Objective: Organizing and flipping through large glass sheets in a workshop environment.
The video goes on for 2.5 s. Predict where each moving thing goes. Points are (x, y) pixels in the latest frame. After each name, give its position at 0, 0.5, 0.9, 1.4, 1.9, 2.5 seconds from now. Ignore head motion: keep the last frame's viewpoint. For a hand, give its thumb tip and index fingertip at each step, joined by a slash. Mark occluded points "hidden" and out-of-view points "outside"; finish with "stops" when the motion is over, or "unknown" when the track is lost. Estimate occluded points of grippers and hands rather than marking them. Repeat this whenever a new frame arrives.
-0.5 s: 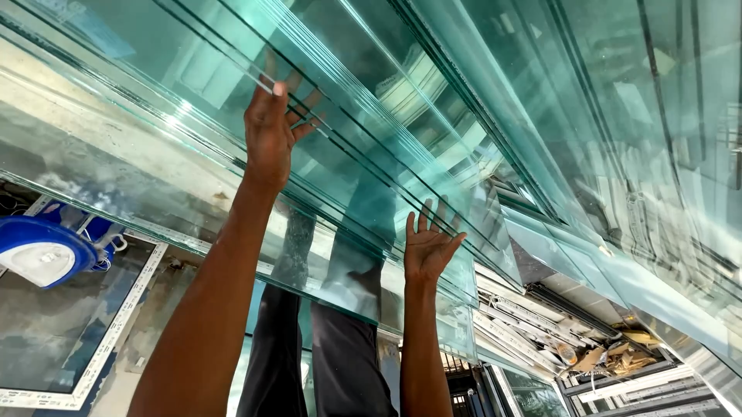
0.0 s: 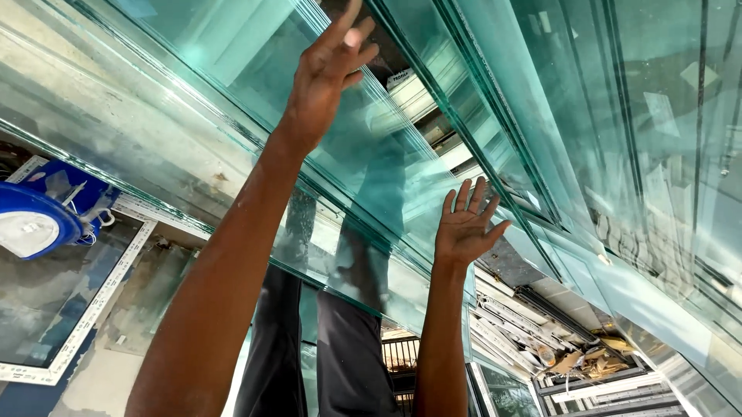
bunch of large green glass sheets: (464, 133) (539, 152) stops
bunch of large green glass sheets: (325, 180) (325, 180) (327, 178) (348, 156) (351, 157) (342, 172)
left hand: (349, 44)/outside (299, 175)/(282, 111) (292, 165)/(303, 96) (325, 89)/(223, 82) (324, 112)/(322, 98) (310, 124)/(280, 83)
right hand: (512, 222)/(500, 193) (388, 252)/(416, 212) (393, 238)/(410, 220) (427, 231)/(448, 223) (474, 232)/(459, 217) (442, 242)/(442, 232)

